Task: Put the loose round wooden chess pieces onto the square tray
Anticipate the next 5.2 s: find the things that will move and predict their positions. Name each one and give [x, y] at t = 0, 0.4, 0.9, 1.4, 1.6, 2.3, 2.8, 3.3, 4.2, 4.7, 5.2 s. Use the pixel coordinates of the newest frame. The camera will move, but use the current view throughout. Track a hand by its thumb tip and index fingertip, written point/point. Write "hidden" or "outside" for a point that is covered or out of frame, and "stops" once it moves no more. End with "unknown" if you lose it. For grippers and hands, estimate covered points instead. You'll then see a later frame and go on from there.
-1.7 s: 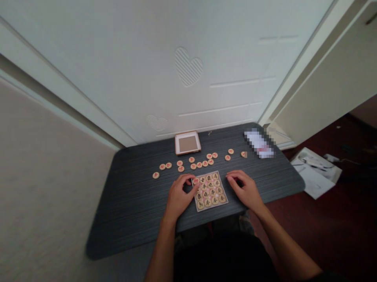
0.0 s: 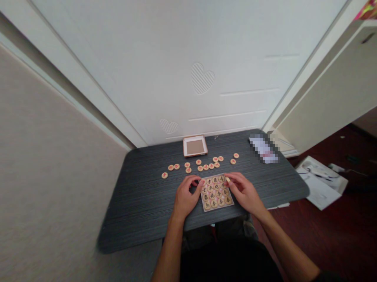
round wooden chess piece with red character: [228, 180] [226, 182] [222, 183] [217, 187] [217, 185] [212, 184] [210, 190] [207, 189] stops
left hand: [201, 183]/[201, 180] [201, 183]/[200, 180] [200, 183]/[200, 180] [200, 183]/[200, 180] [199, 183]/[200, 180] [206, 190]/[206, 185] [207, 190]/[207, 187] [200, 193]/[201, 190] stops
right hand: [229, 183]/[224, 176] [227, 187]/[223, 180] [220, 188]/[218, 181] [215, 188]/[214, 185] [216, 186]/[214, 184] [213, 190]/[212, 183] [212, 195]/[208, 192] [209, 195]/[207, 192] [207, 195]/[202, 192] [213, 191]/[209, 189] [235, 178]/[231, 177]

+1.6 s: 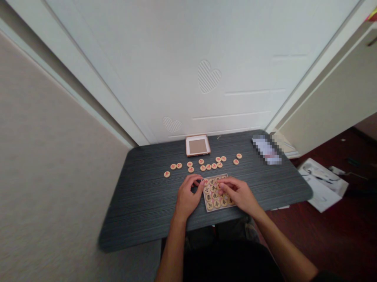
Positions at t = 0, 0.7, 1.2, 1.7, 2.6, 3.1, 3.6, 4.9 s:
round wooden chess piece with red character: [221, 186] [216, 184] [214, 190] [210, 189] stops
left hand: [203, 183]/[204, 180] [210, 190]/[210, 185] [211, 190]/[211, 187] [203, 193]/[204, 190] [204, 193]/[205, 191] [203, 193]/[205, 191] [202, 191]/[203, 189] [170, 177]/[167, 171]
right hand: [220, 186]/[217, 184] [217, 190]/[216, 183] [216, 195]/[212, 192] [213, 195]/[211, 192] [210, 195]/[205, 192] [217, 191]/[212, 189] [239, 178]/[235, 178] [239, 179]/[235, 178]

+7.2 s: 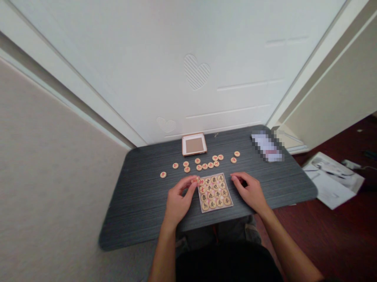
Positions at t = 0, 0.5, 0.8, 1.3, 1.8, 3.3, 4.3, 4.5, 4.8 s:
round wooden chess piece with red character: [195, 180] [194, 178] [196, 180] [196, 178] [202, 181] [206, 197] stops
left hand: [196, 185]/[196, 178] [196, 182]/[191, 179] [197, 183]/[195, 178] [198, 183]/[194, 178] [203, 184]/[202, 178] [200, 201]/[203, 200] stops
right hand: [235, 178]/[231, 177] [234, 178]/[231, 177] [235, 179]/[231, 177] [235, 178]/[231, 177] [235, 178]/[231, 177] [206, 198]/[204, 196] [207, 203]/[204, 202] stops

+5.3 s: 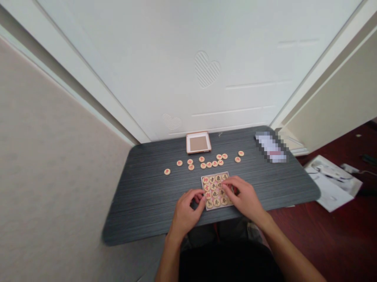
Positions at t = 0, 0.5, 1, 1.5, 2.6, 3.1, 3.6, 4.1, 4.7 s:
round wooden chess piece with red character: [203, 165] [203, 165] [203, 165] [203, 165] [203, 166] [199, 174] [196, 177] stops
left hand: [204, 198]/[205, 193] [206, 198]/[209, 194] [207, 198]/[210, 195] [207, 198]/[209, 195] [197, 175]/[206, 167] [199, 180]/[200, 173] [196, 181]/[198, 173] [197, 185]/[199, 178] [199, 182]/[197, 175]
right hand: [225, 187]/[222, 187] [235, 180]/[230, 179] stops

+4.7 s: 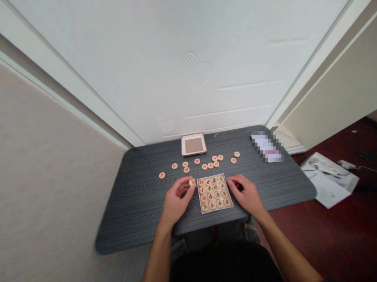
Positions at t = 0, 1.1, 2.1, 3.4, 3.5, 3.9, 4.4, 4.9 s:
round wooden chess piece with red character: [192, 183] [211, 193] [205, 206] stops
left hand: [194, 186]/[192, 179] [212, 195]/[209, 195] [200, 210]/[203, 204] [201, 211]/[204, 209] [201, 211]/[204, 209] [201, 210]/[203, 208] [195, 203]/[198, 201] [189, 187]/[191, 184]
right hand: [230, 182]/[226, 182] [216, 200]/[213, 195] [208, 207]/[207, 208] [207, 208]/[205, 209] [208, 206]/[205, 207] [208, 205]/[204, 204] [219, 195]/[214, 195] [233, 177]/[230, 175]

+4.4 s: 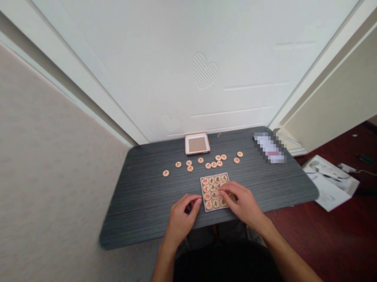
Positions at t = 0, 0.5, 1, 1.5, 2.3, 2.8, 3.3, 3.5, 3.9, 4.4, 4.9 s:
round wooden chess piece with red character: [220, 164] [220, 164] [220, 163] [225, 167] [230, 169] [225, 176] [225, 176] [223, 174] [223, 176] [219, 177] [213, 181]
left hand: [200, 201]/[202, 199] [193, 184]/[196, 182] [197, 185]/[199, 184] stops
right hand: [223, 193]/[218, 193] [237, 176]/[233, 174] [229, 169]/[220, 164] [227, 171]/[225, 170] [231, 170]/[226, 165] [228, 174]/[222, 171] [224, 177]/[222, 173] [225, 177]/[221, 172] [223, 179]/[221, 174] [218, 183]/[216, 174] [214, 185]/[208, 179]

